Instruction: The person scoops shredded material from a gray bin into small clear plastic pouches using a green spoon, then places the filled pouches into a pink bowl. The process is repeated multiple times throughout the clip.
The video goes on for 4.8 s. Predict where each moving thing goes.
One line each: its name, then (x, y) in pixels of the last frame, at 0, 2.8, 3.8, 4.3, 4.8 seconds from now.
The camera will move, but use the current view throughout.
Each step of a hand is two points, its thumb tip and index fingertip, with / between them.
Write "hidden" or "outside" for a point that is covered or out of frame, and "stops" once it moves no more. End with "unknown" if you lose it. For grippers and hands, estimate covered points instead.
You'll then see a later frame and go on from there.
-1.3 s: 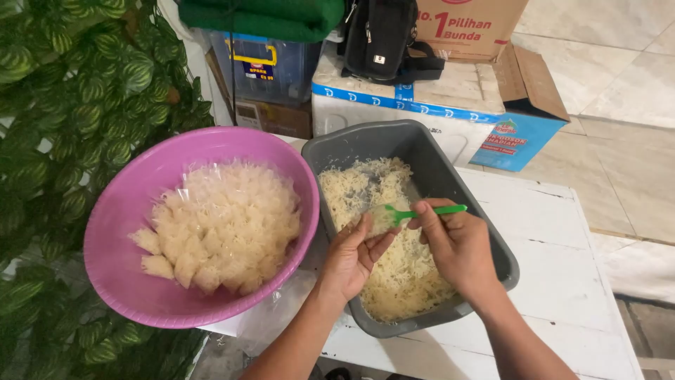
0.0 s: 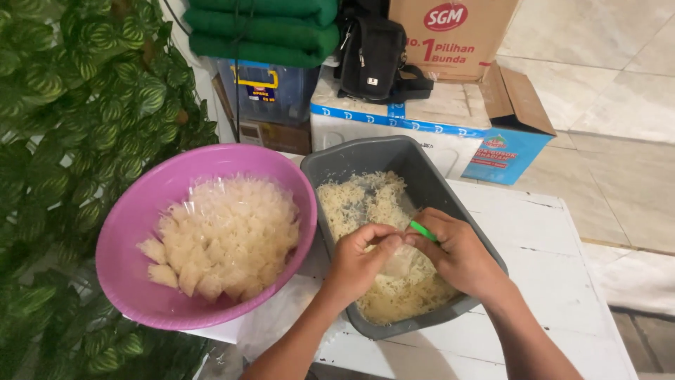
green plastic spoon: (422, 229) hidden (437, 267) stops
small clear plastic pouch: (398, 256) hidden (196, 287) stops
left hand: (401, 239)/(402, 231) (173, 277)/(187, 277) (278, 305)/(286, 309) (266, 298)/(275, 305) (274, 314)/(286, 314)

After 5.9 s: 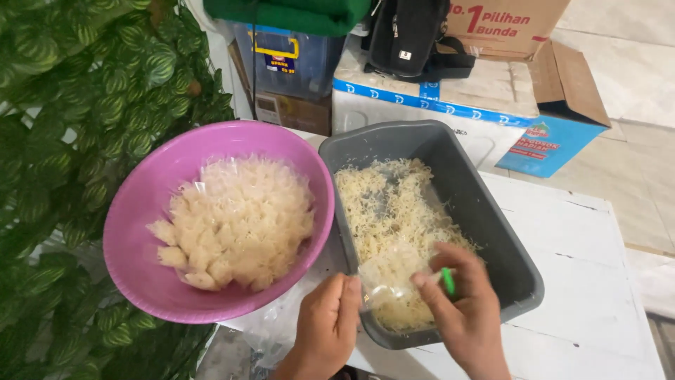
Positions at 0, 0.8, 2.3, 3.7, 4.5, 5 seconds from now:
green plastic spoon: (448, 282) (413, 301) (411, 283) (444, 263) (483, 230) (487, 233)
small clear plastic pouch: (390, 281) (393, 300) (344, 236) (350, 235) (372, 242) (373, 242)
left hand: (355, 286)/(356, 308) (390, 298)/(377, 311) (350, 240)/(360, 234) (358, 237)/(364, 226) (374, 243)/(385, 232) (374, 241)/(389, 233)
right hand: (422, 282)/(429, 267) (405, 298)/(401, 284) (401, 288)/(428, 306) (463, 241)/(449, 256) (513, 211)/(492, 225) (517, 212)/(496, 228)

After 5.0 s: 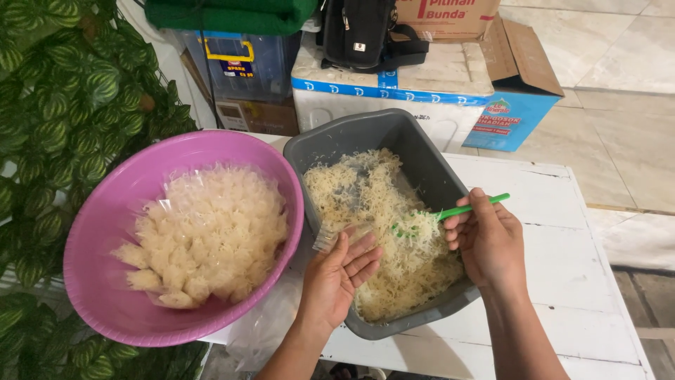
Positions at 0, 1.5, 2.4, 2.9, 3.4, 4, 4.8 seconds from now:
green plastic spoon: (450, 213) (427, 225) (411, 238) (378, 282) (389, 266) (377, 280) (408, 247)
small clear plastic pouch: (344, 235) (351, 237) (330, 231) (327, 222) (327, 224) (321, 231) (320, 235)
left hand: (343, 235)/(359, 225) (359, 238)/(368, 224) (336, 231)/(345, 226) (321, 231)/(332, 218) (323, 231)/(333, 222) (326, 233)/(325, 218) (318, 233)/(320, 218)
right hand: (475, 189)/(458, 207) (448, 202)/(435, 218) (415, 223)/(413, 243) (371, 282)/(375, 297) (389, 248)/(386, 264) (370, 276)/(371, 288) (417, 225)/(410, 241)

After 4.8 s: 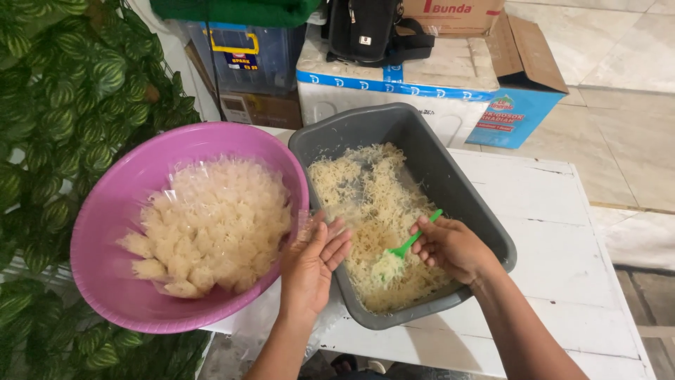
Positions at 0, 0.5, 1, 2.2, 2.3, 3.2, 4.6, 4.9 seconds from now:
green plastic spoon: (411, 241) (448, 206) (435, 208) (449, 204) (450, 206) (467, 206) (462, 215) (471, 216)
small clear plastic pouch: (325, 227) (347, 226) (350, 228) (360, 231) (360, 230) (363, 222) (365, 234) (363, 231)
left hand: (323, 224)/(325, 211) (346, 231)/(348, 216) (349, 232)/(351, 217) (357, 230)/(367, 222) (361, 231)/(370, 219) (365, 228)/(373, 216) (365, 229)/(363, 221) (369, 234)/(357, 210)
right hand: (420, 219)/(413, 235) (473, 185)/(456, 200) (461, 187)/(444, 201) (475, 185)/(457, 199) (474, 186)/(456, 201) (494, 187)/(476, 200) (492, 195)/(472, 206) (499, 197)/(481, 209)

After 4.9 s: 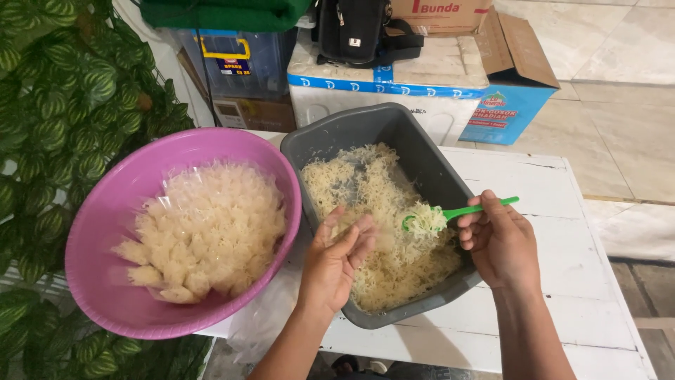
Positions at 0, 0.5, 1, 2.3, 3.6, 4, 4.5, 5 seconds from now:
green plastic spoon: (460, 212) (460, 215) (444, 215) (412, 213) (373, 259) (367, 274) (386, 256) (413, 229)
small clear plastic pouch: (353, 230) (357, 230) (356, 231) (374, 243) (346, 227) (349, 225) (347, 227) (340, 228)
left hand: (359, 233)/(347, 209) (359, 229)/(342, 208) (358, 230)/(343, 207) (369, 234)/(376, 223) (328, 218)/(338, 212) (332, 217)/(342, 210) (332, 219)/(341, 209) (324, 222)/(332, 213)
right hand: (487, 192)/(470, 205) (489, 193)/(471, 207) (469, 195)/(449, 210) (425, 194)/(413, 209) (369, 257)/(380, 265) (362, 276)/(370, 290) (385, 238)/(386, 255) (426, 206)/(419, 221)

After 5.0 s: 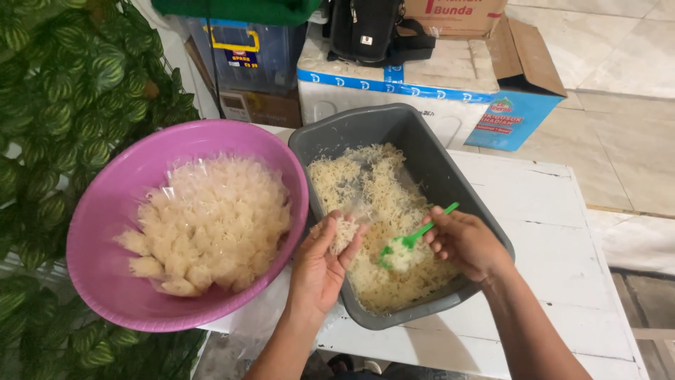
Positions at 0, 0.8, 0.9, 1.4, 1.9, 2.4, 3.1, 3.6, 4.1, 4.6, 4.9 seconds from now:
green plastic spoon: (420, 232) (416, 208) (424, 207) (441, 200) (458, 189) (383, 262) (396, 251) (459, 205) (452, 167) (423, 190) (437, 179)
small clear plastic pouch: (348, 228) (371, 238) (372, 236) (380, 224) (382, 206) (370, 203) (369, 200) (373, 204) (381, 210) stops
left hand: (332, 221)/(340, 212) (360, 228)/(369, 218) (359, 225)/(370, 215) (359, 218)/(369, 210) (361, 203)/(367, 195) (358, 200)/(363, 192) (355, 200)/(359, 195) (359, 205)/(364, 201) (369, 210)/(374, 200) (373, 208)/(377, 197) (364, 207)/(372, 196)
right hand: (434, 209)/(426, 224) (431, 186)/(418, 206) (432, 193)/(420, 213) (453, 196)/(440, 210) (476, 181)/(460, 200) (374, 251)/(384, 270) (398, 226)/(396, 247) (480, 184)/(467, 197) (489, 157)/(464, 163) (446, 170)/(429, 186) (454, 163)/(438, 178)

